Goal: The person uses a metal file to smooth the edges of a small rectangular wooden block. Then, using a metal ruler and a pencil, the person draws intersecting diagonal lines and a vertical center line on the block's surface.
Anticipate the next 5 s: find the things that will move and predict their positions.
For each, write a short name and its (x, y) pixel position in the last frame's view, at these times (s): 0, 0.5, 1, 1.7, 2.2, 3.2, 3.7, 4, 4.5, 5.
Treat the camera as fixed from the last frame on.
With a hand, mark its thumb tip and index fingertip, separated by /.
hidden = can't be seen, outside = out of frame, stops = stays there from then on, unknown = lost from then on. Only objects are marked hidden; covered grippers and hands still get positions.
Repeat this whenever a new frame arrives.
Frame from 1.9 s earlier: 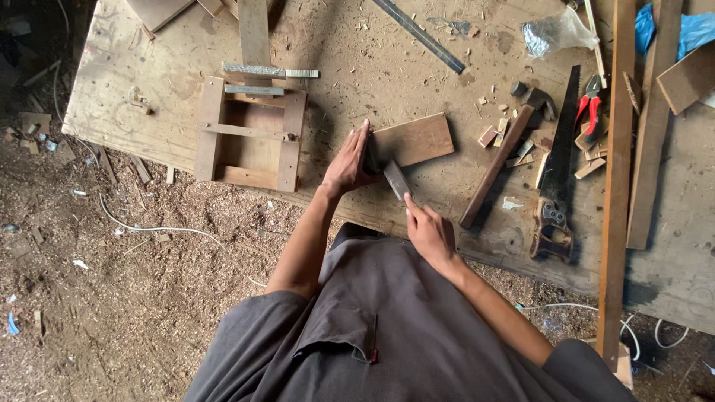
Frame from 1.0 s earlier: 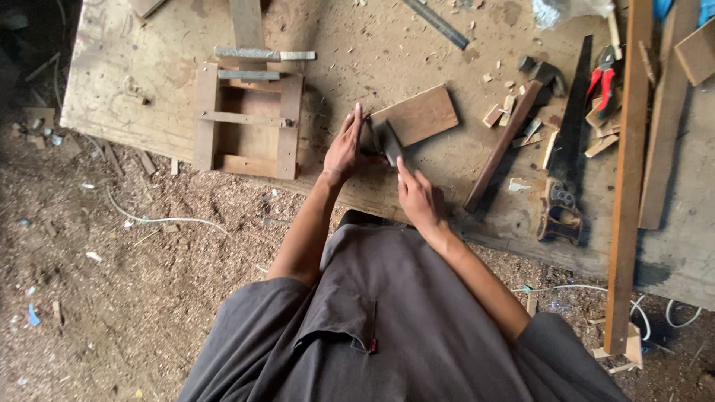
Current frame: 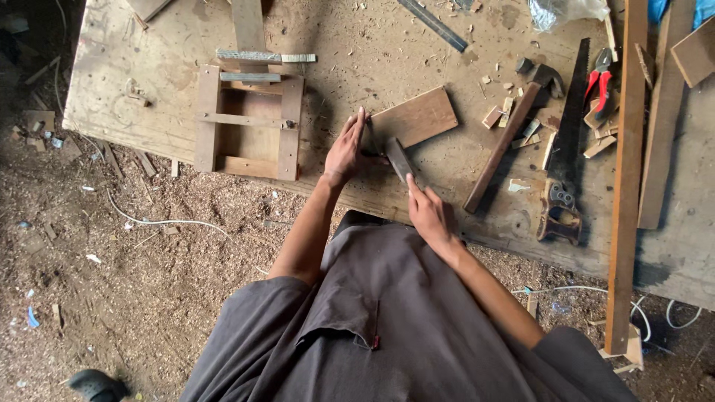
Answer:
small rectangular wooden block: (413, 119) (413, 119) (412, 119) (410, 119) (413, 115) (381, 79) (406, 130) (400, 125) stops
flat metal file with wooden handle: (407, 174) (413, 173) (420, 181) (424, 176) (422, 160) (442, 142) (440, 151) (445, 166) (430, 142) (423, 125)
left hand: (387, 164)/(361, 107) (388, 162)/(359, 106) (388, 161)/(357, 104) (386, 161)/(357, 105) (386, 161)/(357, 103) (385, 120)/(349, 89) (412, 174)/(404, 162) (409, 148)/(386, 116) stops
right hand: (411, 195)/(410, 174) (417, 193)/(416, 174) (422, 199)/(420, 180) (427, 196)/(424, 178) (426, 183)/(425, 163) (447, 162)/(444, 144) (445, 168)/(442, 151) (451, 183)/(447, 165) (434, 157)/(430, 140) (423, 138)/(423, 120)

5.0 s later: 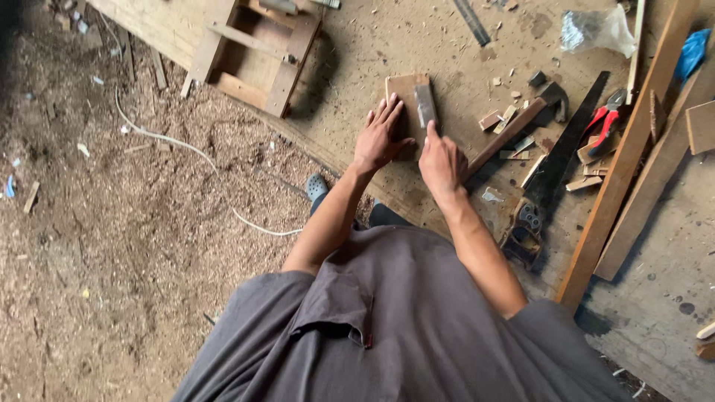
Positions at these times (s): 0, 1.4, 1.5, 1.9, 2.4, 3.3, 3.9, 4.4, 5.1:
small rectangular wooden block: (410, 116) (412, 120) (413, 122) (417, 124) (421, 142) (419, 144) (420, 141) (417, 143) (412, 138)
flat metal file with wooden handle: (430, 124) (428, 154) (432, 169) (421, 122) (432, 182) (430, 187) (431, 194) (432, 195) (424, 170)
left hand: (414, 143)/(400, 100) (414, 147)/(382, 98) (411, 151)/(383, 100) (412, 158)/(383, 98) (416, 173)/(398, 111) (406, 197)/(398, 128) (399, 185)/(400, 175) (400, 186)/(399, 175) (403, 182)/(405, 161)
right hand: (426, 138)/(431, 119) (427, 174)/(430, 155) (432, 186)/(435, 166) (420, 140)/(423, 121) (432, 199)/(434, 179) (430, 205)/(432, 185) (433, 214)/(435, 194) (432, 213)/(433, 194) (425, 187)/(426, 168)

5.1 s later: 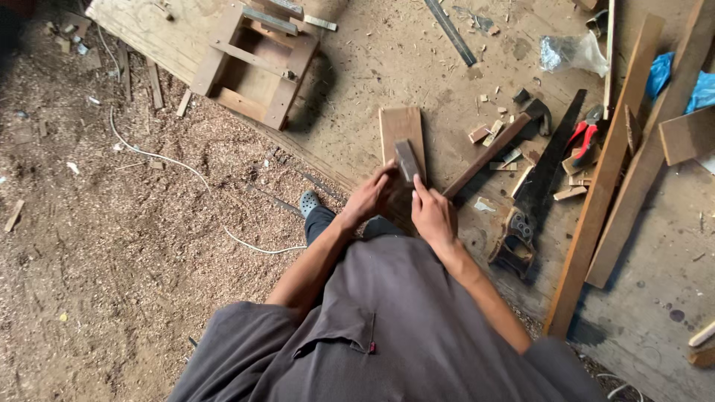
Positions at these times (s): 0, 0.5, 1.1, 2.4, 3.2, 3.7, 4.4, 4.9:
small rectangular wooden block: (402, 147) (396, 153) (401, 117) stops
flat metal file with wooden handle: (413, 176) (413, 192) (413, 170) (394, 127) (397, 130) (412, 122) (420, 119) (413, 119)
left hand: (394, 190)/(395, 169) (388, 201)/(387, 182) (395, 163)/(380, 125) (393, 163)/(377, 127) (395, 163)/(385, 125) stops
right hand: (415, 192)/(415, 175) (415, 207)/(414, 189) (413, 185)/(414, 167) (394, 137)/(395, 122) (401, 141)/(402, 126) (412, 133)/(413, 120) (418, 130)/(420, 116) (415, 131)/(415, 120)

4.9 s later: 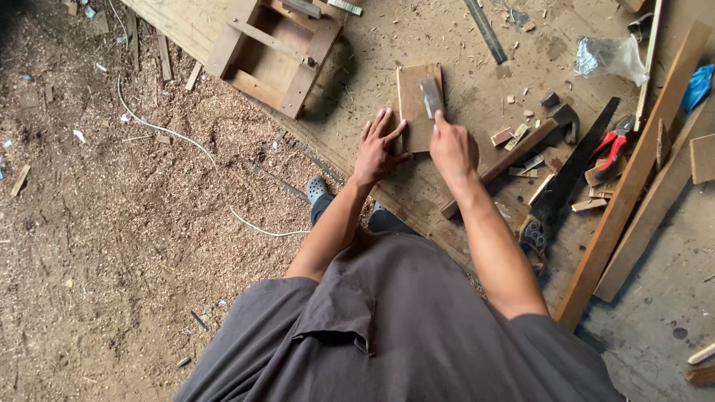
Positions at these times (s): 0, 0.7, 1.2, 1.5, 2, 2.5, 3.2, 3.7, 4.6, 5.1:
flat metal file with wooden handle: (436, 114) (427, 119) (429, 135) (427, 131) (424, 127) (424, 156) (416, 144) (434, 129) (444, 142) (432, 112)
right hand: (436, 127)/(438, 114) (430, 131)/(433, 117) (430, 148)/(431, 135) (427, 144)/(429, 128) (423, 142)/(426, 126) (423, 174)/(426, 155) (419, 151)/(418, 137) (433, 137)/(435, 124) (445, 153)/(446, 140) (433, 121)/(433, 108)

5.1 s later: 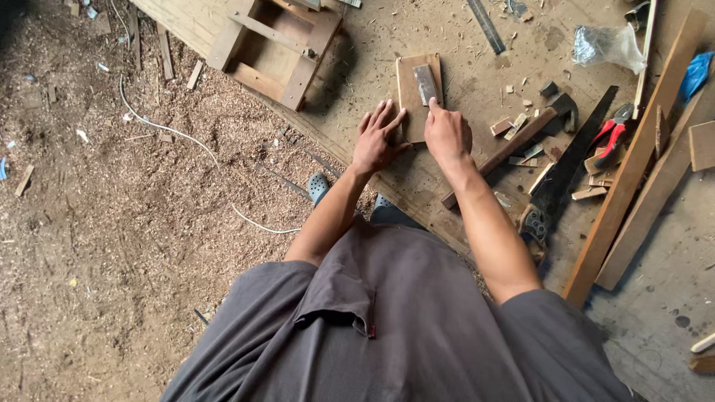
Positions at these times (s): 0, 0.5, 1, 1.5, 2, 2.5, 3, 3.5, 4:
flat metal file with wooden handle: (430, 102) (422, 129) (420, 136) (421, 118) (432, 132) (438, 134) (430, 102) (426, 109) (424, 141)
left hand: (408, 146)/(403, 108) (405, 147)/(392, 103) (405, 145)/(393, 105) (405, 145)/(392, 106) (404, 144)/(395, 104) (408, 147)/(397, 100) stops
right hand: (431, 111)/(431, 98) (423, 141)/(423, 126) (421, 153)/(421, 135) (423, 131)/(422, 113) (435, 147)/(437, 132) (439, 148)/(440, 131) (431, 114)/(433, 100) (428, 120)/(428, 104) (425, 156)/(426, 139)

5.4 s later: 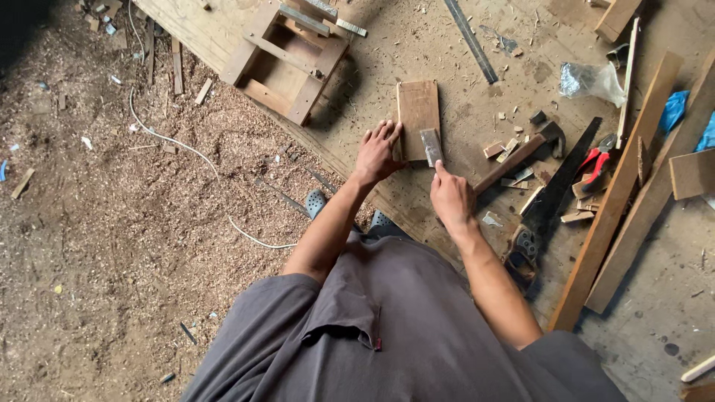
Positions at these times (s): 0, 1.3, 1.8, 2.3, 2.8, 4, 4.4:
small rectangular wooden block: (419, 121) (421, 125) (422, 134) (411, 144) (411, 140) (347, 72) (312, 27)
flat metal file with wooden handle: (436, 162) (467, 159) (468, 148) stops
left hand: (407, 168)/(399, 122) (399, 142)/(397, 141) (400, 109)/(396, 107) (399, 137)/(399, 117) (396, 133)/(395, 123) (349, 80)/(338, 77) (302, 25)/(286, 21)
right hand: (435, 176)/(438, 162) (455, 170)/(470, 163) (428, 150)/(432, 147) (417, 153)/(424, 162) (417, 156)/(419, 165) (388, 102)/(383, 90) (353, 46)/(337, 36)

